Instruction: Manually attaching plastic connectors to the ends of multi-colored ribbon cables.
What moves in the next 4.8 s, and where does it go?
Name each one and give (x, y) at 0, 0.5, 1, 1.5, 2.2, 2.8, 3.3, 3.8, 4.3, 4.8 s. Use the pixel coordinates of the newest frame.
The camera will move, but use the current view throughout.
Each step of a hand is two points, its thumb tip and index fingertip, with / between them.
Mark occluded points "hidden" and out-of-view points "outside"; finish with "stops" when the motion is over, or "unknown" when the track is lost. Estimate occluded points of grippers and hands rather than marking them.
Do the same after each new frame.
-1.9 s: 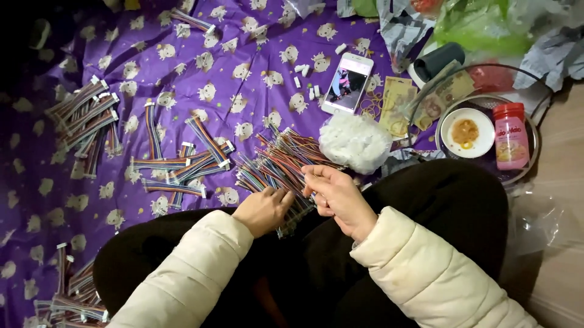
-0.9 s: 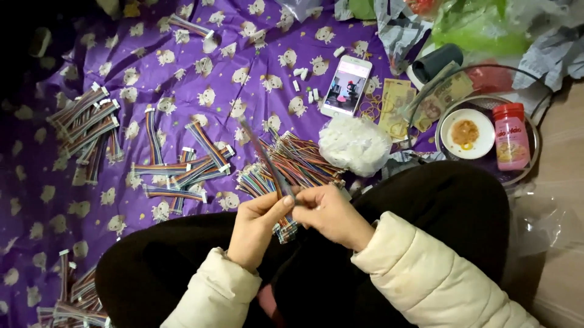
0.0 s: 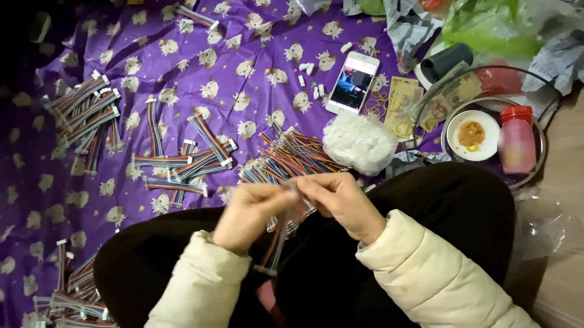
multi-colored ribbon cable: (278, 232) (282, 240) (283, 235) (281, 235) (262, 233) (264, 234) (263, 232) (263, 228) stops
left hand: (301, 198)/(299, 212) (311, 208)/(309, 218) (309, 206)/(308, 217) (308, 203)/(309, 204) (285, 208)/(291, 209) (287, 214)/(294, 215) (292, 218)/(297, 220) (289, 214)/(289, 220) (289, 212)/(291, 218) (287, 217)/(287, 223)
right hand: (299, 179)/(297, 201) (297, 183)/(303, 200) (302, 184)/(306, 199) (302, 182)/(303, 190) (300, 197)/(291, 191) (294, 205)/(288, 191) (299, 210)/(287, 196) (307, 197)/(301, 191) (308, 200)/(300, 191) (304, 206)/(297, 197)

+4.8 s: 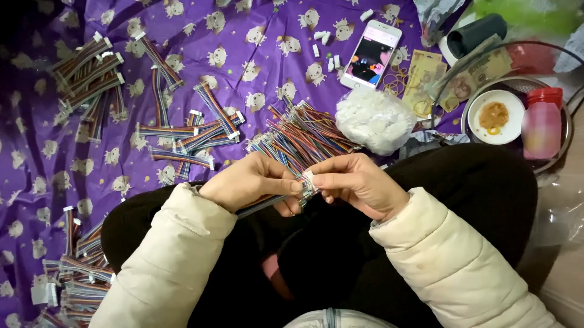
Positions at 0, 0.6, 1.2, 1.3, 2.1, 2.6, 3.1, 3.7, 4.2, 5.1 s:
multi-colored ribbon cable: (268, 200) (271, 202) (272, 204) (270, 201) (273, 196) (274, 185) (267, 185) (265, 184) (272, 188) (205, 143)
small white plastic connector: (309, 179) (311, 185) (309, 179) (309, 179) (309, 179) (313, 169) (314, 172) (314, 170) (313, 172) (236, 144)
left hand: (298, 191)/(298, 197) (300, 193)/(300, 198) (296, 192)/(305, 195) (291, 192)/(294, 196) (298, 188)/(296, 203) (300, 187)/(295, 194) (305, 187)/(300, 167) (303, 172)/(308, 167) (294, 178)/(295, 176) (287, 160)/(295, 163)
right hand: (316, 181)/(310, 171) (312, 186)/(308, 180) (309, 182)/(310, 175) (309, 183)/(310, 176) (308, 183)/(307, 177) (311, 170)/(310, 165) (311, 171)/(309, 168) (316, 168)/(315, 171) (310, 171)/(309, 166) (345, 140)/(336, 139)

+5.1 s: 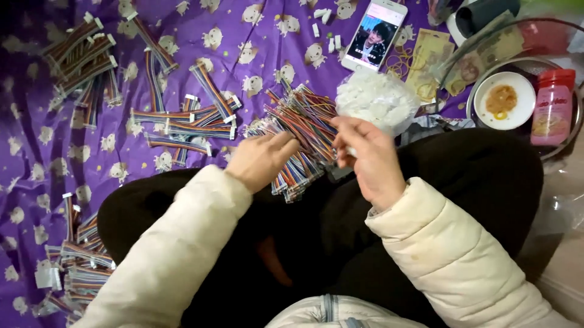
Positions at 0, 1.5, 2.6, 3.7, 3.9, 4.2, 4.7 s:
multi-colored ribbon cable: hidden (264, 125) (291, 194) (291, 193) (288, 191) (290, 193) (292, 198)
left hand: (284, 145)/(291, 147) (297, 153)/(297, 164) (314, 158)/(312, 170) (308, 156)/(311, 171) (311, 156)/(315, 166) (310, 162)/(315, 163) (313, 165)/(312, 175)
right hand: (342, 122)/(333, 121) (300, 175)/(298, 174) (314, 143)/(313, 152) (308, 146)/(307, 147) (313, 138)/(316, 159) (309, 139)/(317, 161) (308, 135)/(315, 161)

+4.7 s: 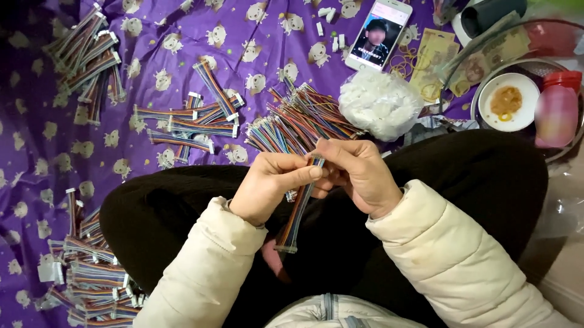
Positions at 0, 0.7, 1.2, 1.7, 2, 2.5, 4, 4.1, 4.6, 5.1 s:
multi-colored ribbon cable: (299, 204) (296, 210) (269, 189) (268, 194) (268, 195) (267, 199) (268, 195) (268, 195) (270, 196) (271, 190)
small white plastic connector: hidden hidden (317, 152) (304, 163) (305, 160) (314, 166) (311, 173) stops
left hand: (322, 171)/(320, 181) (322, 169)/(319, 179) (291, 154)/(300, 159) (297, 167)/(304, 170) (299, 168)/(305, 174) (299, 186)/(301, 193) (298, 185)/(297, 192) (299, 184)/(299, 191) (300, 183)/(299, 190) (303, 181)/(306, 188)
right hand: (317, 140)/(324, 166) (314, 146)/(322, 165) (320, 163)/(307, 133) (312, 160)/(300, 145) (312, 156)/(305, 145) (321, 165)/(312, 157) (315, 173)/(308, 165) (316, 172)/(309, 164) (312, 171)/(309, 163) (309, 171)/(308, 163)

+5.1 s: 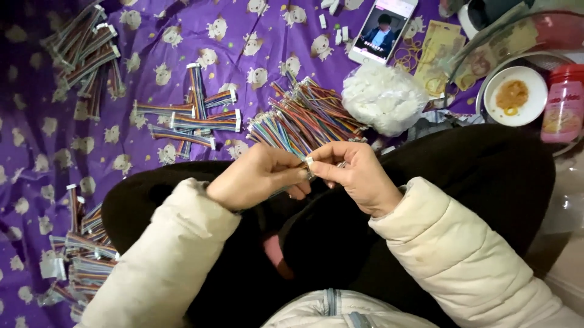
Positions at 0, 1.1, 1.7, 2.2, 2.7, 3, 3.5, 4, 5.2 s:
multi-colored ribbon cable: (270, 185) (269, 174) (193, 105) (193, 105) (193, 105) (193, 105) (193, 105) (193, 105) hidden
small white plastic connector: (309, 163) (313, 153) (237, 107) (237, 107) (237, 107) (237, 107) (237, 107) hidden hidden
multi-colored ribbon cable: hidden hidden hidden (300, 117) (302, 102) (295, 96) (277, 121) (268, 137) (299, 191)
left hand: (303, 176)/(306, 183) (299, 170)/(299, 181) (317, 180)/(313, 150) (306, 139)/(312, 133) (295, 135)/(315, 137) (310, 144)/(322, 140) (267, 95)/(275, 104) (233, 93)/(245, 89) (330, 161)/(325, 173)
right hand: (309, 166)/(308, 158) (310, 154)/(310, 150) (369, 106)/(363, 103) (320, 117)/(313, 144) (317, 154)/(320, 165) (311, 159)/(311, 170) (305, 166)/(315, 176) (297, 187)/(315, 198) (313, 137)/(319, 155)

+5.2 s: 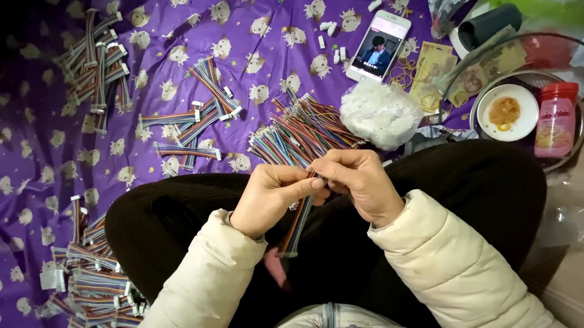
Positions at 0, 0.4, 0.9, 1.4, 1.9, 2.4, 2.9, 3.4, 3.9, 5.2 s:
multi-colored ribbon cable: (298, 214) (299, 215) (298, 218) (300, 222) (298, 215) (300, 220) (289, 197) (276, 210) (274, 209) (271, 203)
left hand: (329, 185)/(324, 197) (328, 188)/(327, 195) (325, 186)/(324, 190) (328, 188)/(324, 201) (319, 179)/(321, 187) (323, 186)/(326, 190) (301, 169)/(311, 167) (301, 189)/(311, 194) (297, 190)/(308, 194) (302, 191)/(302, 198)
right hand: (312, 162)/(317, 179) (314, 162)/(315, 173) (315, 163)/(315, 174) (310, 163)/(320, 188) (318, 156)/(320, 180) (318, 157)/(320, 184) (328, 152)/(314, 136) (311, 172)/(303, 164) (307, 182)/(298, 179) (323, 178)/(314, 167)

